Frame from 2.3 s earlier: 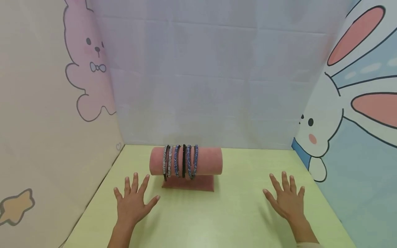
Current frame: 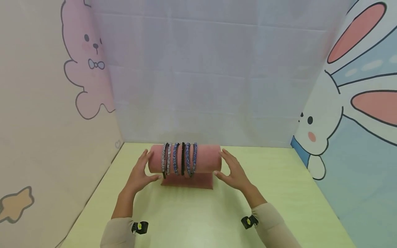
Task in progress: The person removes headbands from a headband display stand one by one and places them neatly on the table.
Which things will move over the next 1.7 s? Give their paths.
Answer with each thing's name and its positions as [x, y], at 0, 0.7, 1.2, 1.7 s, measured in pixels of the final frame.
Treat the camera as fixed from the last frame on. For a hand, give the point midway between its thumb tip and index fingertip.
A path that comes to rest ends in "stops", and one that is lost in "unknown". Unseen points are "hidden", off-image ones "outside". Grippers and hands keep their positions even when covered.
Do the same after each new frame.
left hand: [155, 164] [158, 159] [160, 156] [162, 157]
right hand: [216, 162] [201, 153] [195, 148] [193, 146]

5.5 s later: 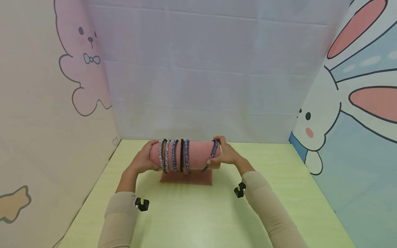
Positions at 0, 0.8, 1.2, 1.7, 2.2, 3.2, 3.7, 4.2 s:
blue rhinestone headband: [213, 154] [214, 153] [216, 153] [220, 154] [226, 156] [234, 160] [235, 163] [236, 164]
right hand: [211, 149] [212, 147] [215, 147] [218, 148] [227, 151] [234, 152] [236, 155] [236, 158]

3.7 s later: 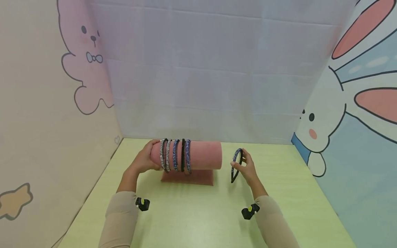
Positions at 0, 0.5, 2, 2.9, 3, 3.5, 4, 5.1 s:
blue rhinestone headband: [236, 163] [237, 163] [231, 169] [229, 169] [230, 169] stops
right hand: [237, 155] [237, 158] [228, 167] [228, 165] [228, 166] [229, 162] [230, 158] [225, 145]

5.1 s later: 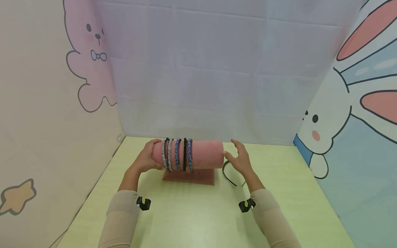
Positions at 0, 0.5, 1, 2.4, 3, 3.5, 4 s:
right hand: [227, 145] [218, 143] [208, 143] [187, 144] [186, 148] [188, 149] [192, 150]

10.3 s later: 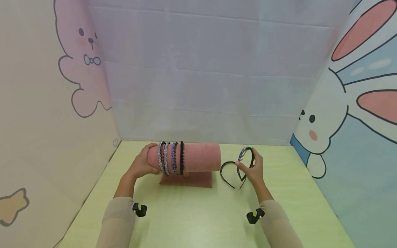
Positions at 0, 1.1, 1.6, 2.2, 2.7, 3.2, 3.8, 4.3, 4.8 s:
blue rhinestone headband: [246, 162] [257, 169] [259, 172] [261, 176] stops
right hand: [244, 155] [257, 163] [258, 166] [260, 171] [256, 173] [259, 172] [263, 170] [260, 169] [253, 164]

